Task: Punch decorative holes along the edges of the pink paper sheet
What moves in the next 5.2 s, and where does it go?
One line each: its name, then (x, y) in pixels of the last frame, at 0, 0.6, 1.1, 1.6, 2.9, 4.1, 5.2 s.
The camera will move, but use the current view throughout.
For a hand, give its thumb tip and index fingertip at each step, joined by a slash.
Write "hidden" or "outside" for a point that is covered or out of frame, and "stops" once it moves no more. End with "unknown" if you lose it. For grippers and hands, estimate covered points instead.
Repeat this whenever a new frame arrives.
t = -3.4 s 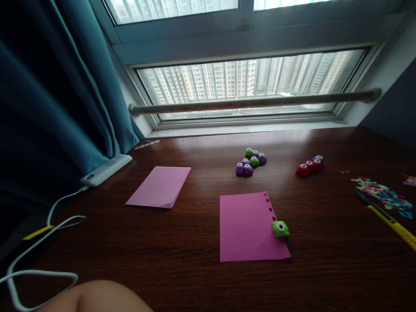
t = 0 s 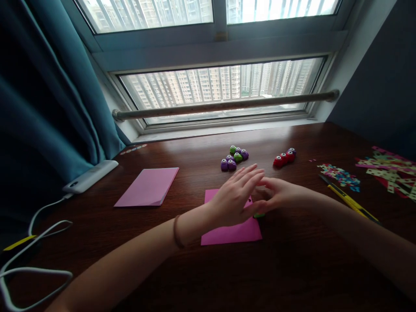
green craft punch: (259, 214) (274, 171) (277, 169) stops
purple craft punch: (232, 166) (232, 166) (232, 166) (232, 166) (232, 166) (232, 166) (245, 169)
left hand: (268, 205)/(268, 176) (244, 234)/(244, 199) (243, 231)/(243, 198) unknown
right hand: (256, 211)/(245, 190) (273, 173)/(273, 167) (257, 215)/(257, 212) (257, 213)/(257, 213) (300, 163)/(301, 164) (270, 175)/(268, 175) (245, 174)/(245, 169)

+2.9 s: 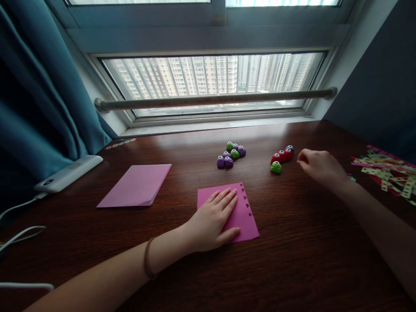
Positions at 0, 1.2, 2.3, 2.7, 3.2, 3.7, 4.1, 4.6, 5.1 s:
purple craft punch: (229, 162) (229, 162) (243, 167) (259, 193) (260, 210) (260, 212) (259, 212) (257, 218) (252, 220)
right hand: (299, 161)/(300, 162) (268, 173)/(267, 174) (242, 172)/(242, 167) (261, 203)/(259, 193) (264, 217)/(265, 211) (264, 220)/(264, 214) (262, 221)/(263, 215) (261, 226)/(257, 217) (258, 226)/(249, 219)

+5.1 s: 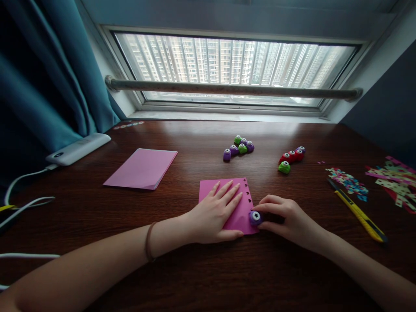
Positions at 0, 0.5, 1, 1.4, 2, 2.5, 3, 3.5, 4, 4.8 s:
purple craft punch: (255, 218) (256, 219) (255, 220) (254, 221) (255, 218) (262, 202) (279, 176) (282, 172) stops
left hand: (242, 238)/(244, 195) (245, 244)/(253, 197) (244, 245)/(261, 213) (249, 235)/(259, 214) (246, 239)/(254, 200) (245, 238)/(251, 201) (243, 235)/(251, 201) (239, 231)/(250, 206) stops
right hand: (260, 225)/(252, 216) (257, 211)/(254, 195) (255, 212)/(253, 194) (253, 210)/(253, 194) (257, 213)/(254, 197) (265, 210)/(261, 199) (278, 179)/(281, 172) (259, 219)/(256, 217) (259, 213)/(261, 216) (356, 171)/(352, 170)

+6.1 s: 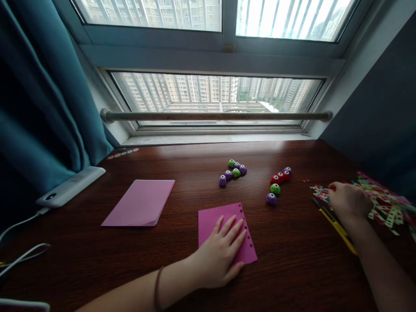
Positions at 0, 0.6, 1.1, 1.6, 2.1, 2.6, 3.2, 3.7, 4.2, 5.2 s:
green craft punch: (236, 172) (236, 172) (236, 172) (237, 176) (268, 236) (264, 246) (263, 245) (259, 247) (262, 242) (261, 243)
right hand: (330, 187)/(329, 189) (274, 202)/(268, 196) (256, 190)/(250, 184) (240, 178)/(233, 173) (272, 244)/(264, 229) (266, 254)/(262, 241) (264, 254)/(261, 240) (267, 255)/(258, 244) (269, 249)/(264, 241) (269, 252)/(265, 242)

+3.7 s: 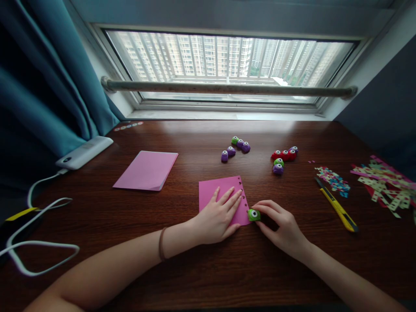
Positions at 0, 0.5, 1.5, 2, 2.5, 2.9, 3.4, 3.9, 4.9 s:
green craft punch: (254, 215) (257, 211) (256, 212) (252, 216) (252, 216) (251, 219) (252, 215) (252, 216) (268, 190)
right hand: (261, 222)/(253, 212) (263, 217)/(259, 210) (263, 219)/(260, 211) (260, 222)/(253, 213) (258, 223)/(253, 212) (258, 232)/(252, 217) (253, 228)/(252, 222) (254, 229)/(252, 226) (270, 195)/(267, 184)

